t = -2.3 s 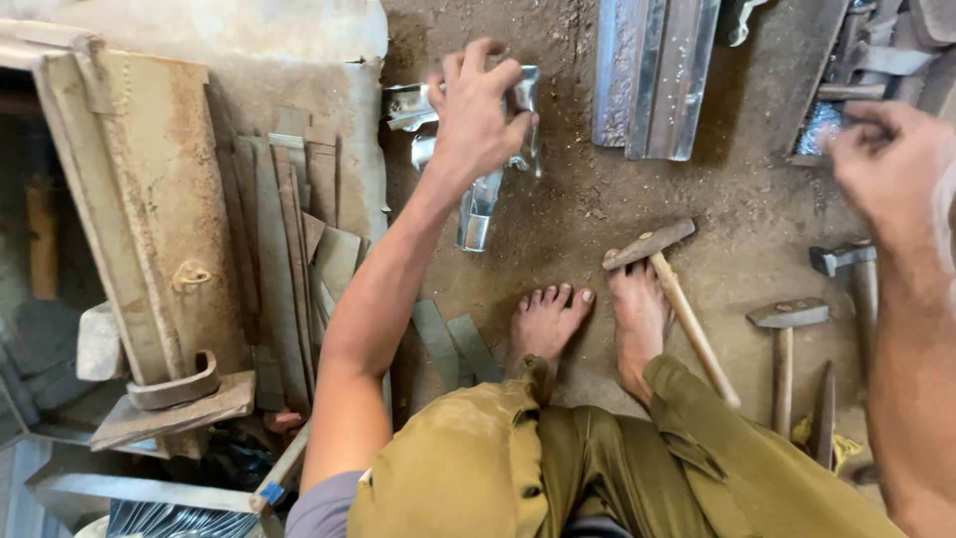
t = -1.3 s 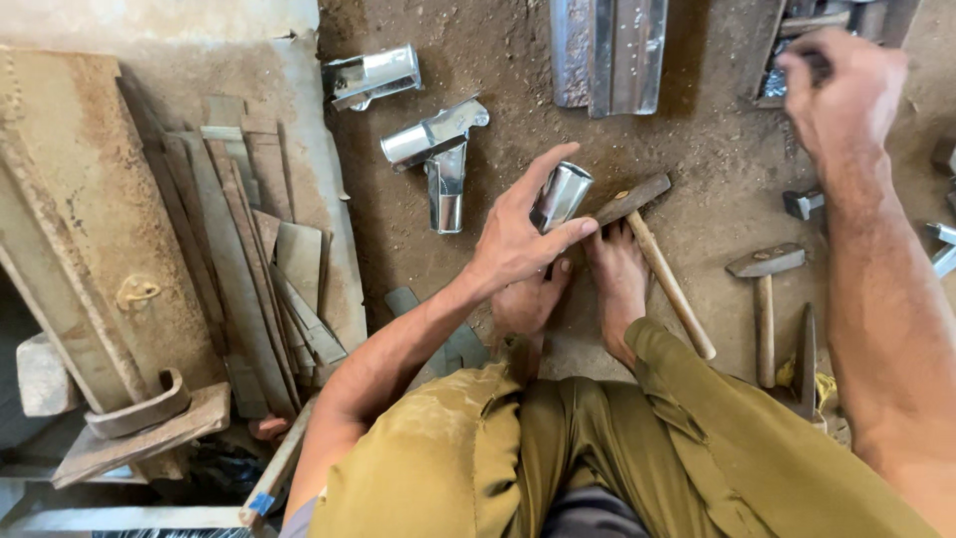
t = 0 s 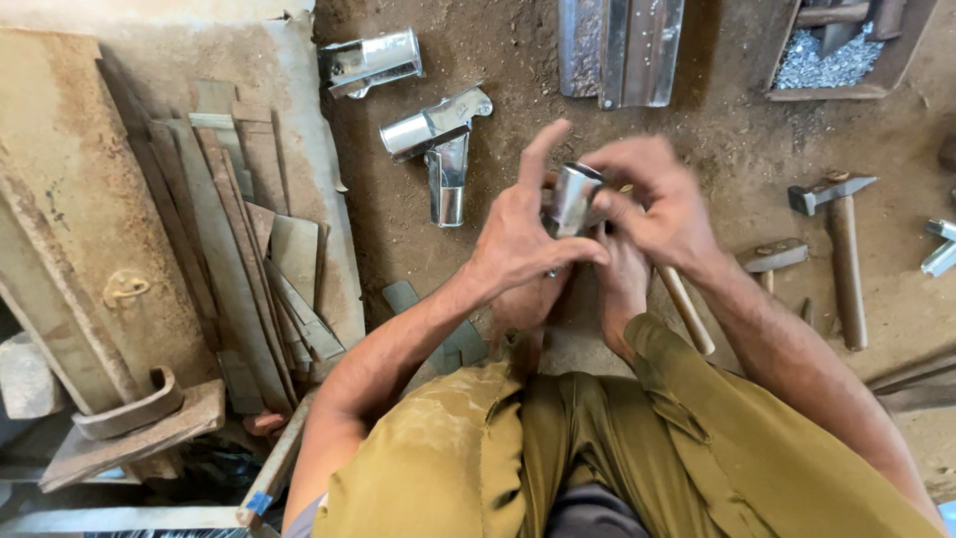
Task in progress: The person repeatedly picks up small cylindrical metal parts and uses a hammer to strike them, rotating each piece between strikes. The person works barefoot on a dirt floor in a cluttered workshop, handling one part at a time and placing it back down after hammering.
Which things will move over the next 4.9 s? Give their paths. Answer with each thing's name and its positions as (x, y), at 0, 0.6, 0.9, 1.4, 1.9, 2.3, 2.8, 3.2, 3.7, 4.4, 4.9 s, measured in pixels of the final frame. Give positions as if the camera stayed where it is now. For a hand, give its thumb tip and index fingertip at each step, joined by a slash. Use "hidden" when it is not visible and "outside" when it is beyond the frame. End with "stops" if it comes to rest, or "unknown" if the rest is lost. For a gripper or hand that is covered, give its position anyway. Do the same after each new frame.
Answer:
wooden-handled hammer with long tapered head: (671, 281) (671, 281) (671, 281) (671, 281) (709, 229) (692, 238) (675, 194) (852, 234) (689, 244) (691, 257) (691, 257)
shiny cylindrical metal bracket: (571, 206) (586, 211) (588, 206) (573, 184) (585, 143) (583, 135) (577, 130) (584, 124) (582, 131) (570, 162) (567, 180)
left hand: (607, 258)/(562, 134) (556, 183)/(590, 142) (557, 189)/(596, 144) (581, 191)/(579, 127) (594, 148)/(593, 76) (593, 145)/(590, 74) (592, 139)/(593, 68) (599, 128)/(599, 57) (590, 142)/(583, 64) (584, 176)/(579, 118) (587, 201)/(584, 144)
right hand: (602, 186)/(604, 162) (602, 200)/(606, 187) (603, 192)/(610, 175) (643, 242)/(672, 210) (748, 287)/(762, 278) (734, 237)/(752, 232) (724, 237)/(755, 235) (736, 251)/(776, 248) (701, 267)/(726, 266) (815, 64)/(814, 50) (604, 99)/(620, 78)

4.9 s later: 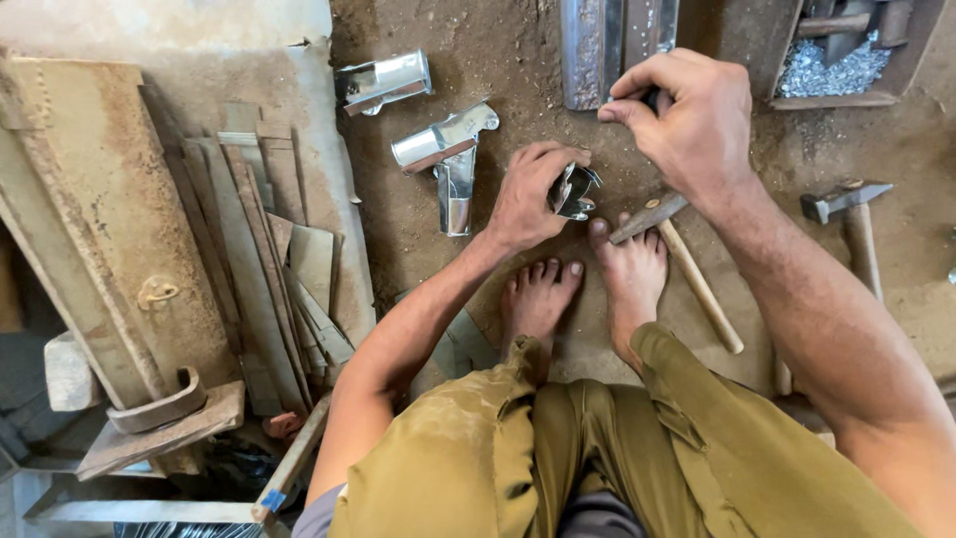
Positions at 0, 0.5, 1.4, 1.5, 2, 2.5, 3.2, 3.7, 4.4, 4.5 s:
wooden-handled hammer with long tapered head: (681, 257) (681, 257) (681, 257) (668, 252) (708, 247) (664, 236) (711, 263) (675, 247) (662, 228) (666, 250)
shiny cylindrical metal bracket: (574, 190) (570, 195) (556, 131) (555, 117) (567, 137) (565, 130) stops
left hand: (594, 210)/(590, 154) (591, 188)/(598, 145) (573, 143)/(574, 110) (573, 125)/(573, 92) (574, 138)/(575, 119) (569, 138)/(571, 110) stops
right hand: (608, 111)/(623, 91) (583, 197)/(578, 164) (678, 272)/(702, 249) (691, 283)/(711, 264) (739, 292)/(757, 269) (719, 223)/(735, 217) (714, 221)/(739, 223) (720, 263)/(740, 230) (710, 232)/(726, 219) (710, 231)/(726, 217)

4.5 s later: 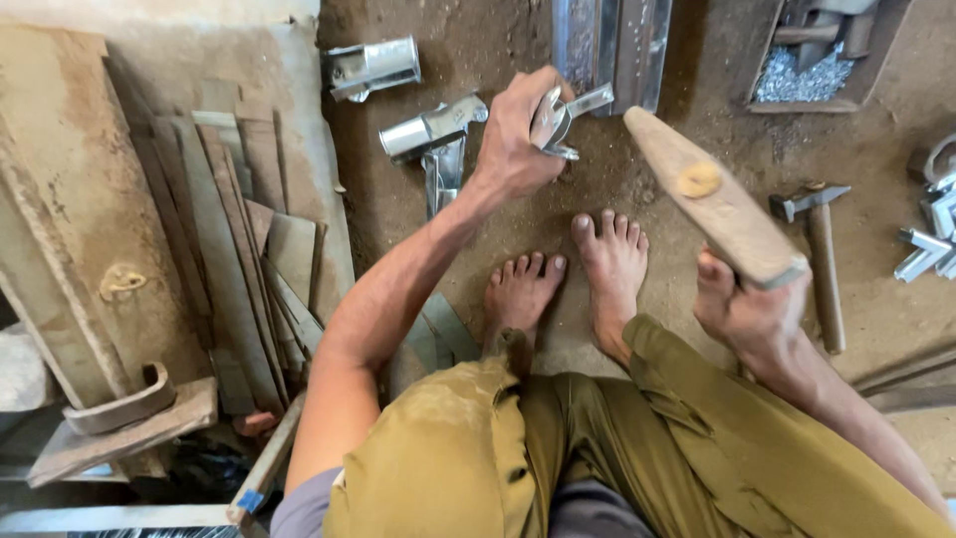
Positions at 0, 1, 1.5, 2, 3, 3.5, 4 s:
wooden-handled hammer with long tapered head: (724, 224) (715, 226) (740, 182) (740, 96) (732, 179) (723, 208) (637, 251)
shiny cylindrical metal bracket: (554, 121) (544, 111) (581, 52) (586, 64) (570, 157) (569, 157) hidden
left hand: (552, 138)/(560, 103) (560, 146)/(562, 82) (600, 102)/(600, 14) (612, 100)/(608, 25) (580, 111)/(609, 116) (575, 105)/(605, 116) (400, 49)/outside
right hand: (693, 226)/(707, 214) (700, 249)/(723, 257) (724, 231)/(737, 207) (718, 148)/(731, 95) (727, 228)/(745, 190) (691, 231)/(711, 214) (736, 155)/(737, 153)

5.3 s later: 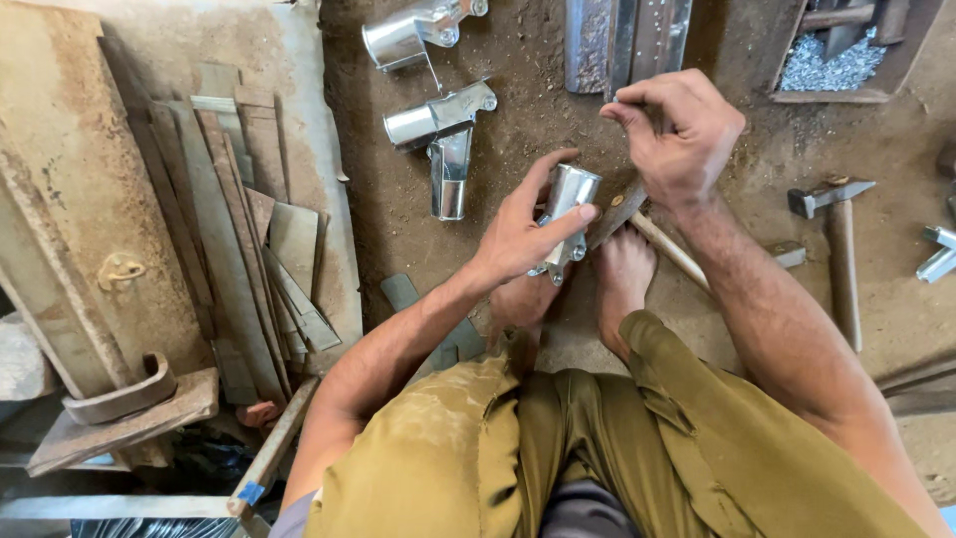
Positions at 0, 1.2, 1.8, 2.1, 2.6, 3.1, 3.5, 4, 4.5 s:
wooden-handled hammer with long tapered head: (657, 239) (657, 239) (657, 239) (657, 239) (682, 243) (704, 169) (729, 191) (731, 259) (692, 216)
shiny cylindrical metal bracket: (565, 217) (602, 202) (597, 203) (586, 200) (592, 144) (580, 138) (582, 131) (585, 125) (586, 120)
left hand: (588, 214)/(571, 152) (577, 176)/(613, 140) (584, 190)/(602, 138) (591, 200)/(593, 140) (595, 145)/(594, 84) (594, 137)/(595, 72) (593, 136)/(594, 74) (592, 129)/(595, 68) (596, 125)/(599, 57)
right hand: (606, 102)/(623, 93) (612, 198)/(623, 190) (608, 187)/(613, 170) (636, 198)/(648, 169) (704, 296)/(723, 283) (729, 231)/(750, 228) (725, 234)/(756, 225) (703, 231)/(738, 224) (696, 233)/(729, 238)

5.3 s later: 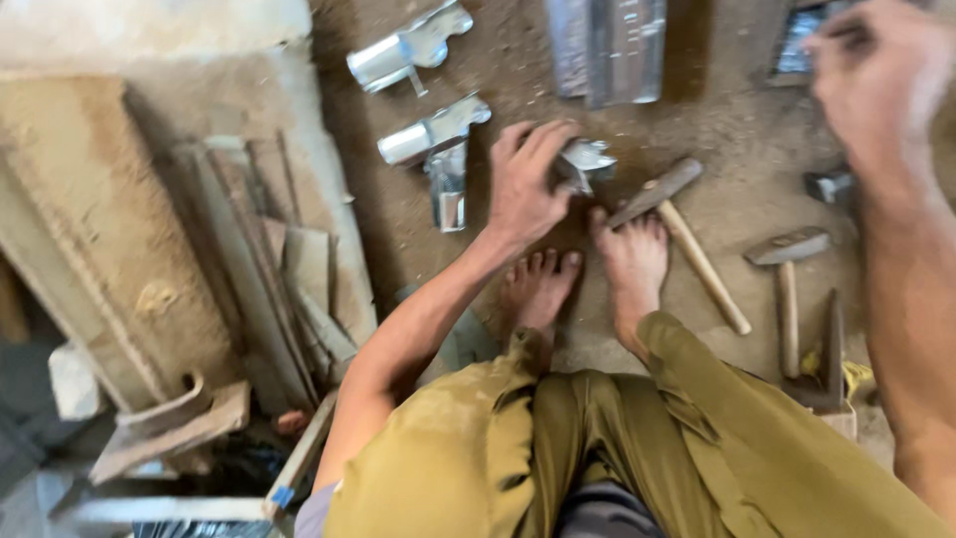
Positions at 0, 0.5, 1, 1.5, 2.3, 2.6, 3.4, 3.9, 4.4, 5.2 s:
wooden-handled hammer with long tapered head: (683, 236) (683, 236) (683, 236) (683, 236) (694, 232) (701, 182) (683, 203) (664, 175) (693, 197) (792, 312)
shiny cylindrical metal bracket: (583, 161) (568, 171) (569, 184) (571, 184) (547, 112) (555, 125) (554, 120) (554, 116) stops
left hand: (573, 178)/(572, 126) (593, 189)/(575, 133) (574, 178)/(583, 143) (588, 182)/(587, 136) (557, 125)/(555, 95) (562, 123)/(562, 101) (557, 124)/(560, 104) (557, 122)/(560, 96) (558, 122)/(560, 99) (558, 120)/(560, 90)
right hand: (823, 46)/(823, 41) (608, 90)/(616, 80) (589, 191)/(575, 153) (582, 146)/(580, 132) (728, 279)/(751, 251) (747, 247)/(771, 220) (726, 221)/(752, 194) (722, 212)/(751, 207) (728, 221)/(754, 212) (703, 222)/(737, 200)

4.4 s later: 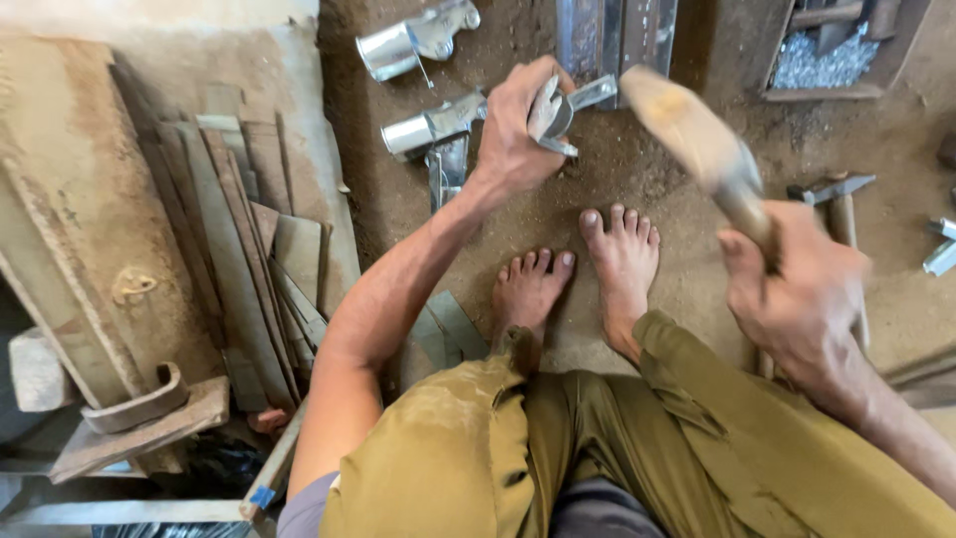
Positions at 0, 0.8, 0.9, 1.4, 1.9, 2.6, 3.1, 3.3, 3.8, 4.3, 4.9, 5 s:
wooden-handled hammer with long tapered head: (729, 187) (857, 290) (755, 197) (657, 239) (657, 239) (657, 239) (657, 239) (657, 239) (657, 239) (657, 239) (664, 218) (667, 224)
shiny cylindrical metal bracket: (433, 126) (433, 126) (433, 126) (433, 126) (406, 104) (583, 270) (574, 219) (593, 239) (591, 224) (592, 217) (573, 192) (573, 179)
left hand: (557, 123)/(561, 100) (557, 121)/(561, 92) (557, 121)/(562, 91) (439, 87)/(422, 34) (422, 134)/(389, 74) (579, 215)/(612, 212) (591, 250)/(573, 152) (606, 250)/(616, 188) (563, 200)/(605, 171) (585, 217)/(602, 166) (578, 195)/(583, 146) (579, 177)/(580, 128)
right hand: (720, 226)/(743, 219) (700, 225)/(731, 206) (692, 215)/(723, 202) (790, 133)/(793, 123) (792, 74)/(791, 57) (631, 121)/(635, 117) (605, 182)/(615, 154) (612, 239)/(614, 226) (618, 210)/(621, 204) (616, 201)/(614, 193) (664, 251)/(691, 233) (672, 258)/(699, 238)

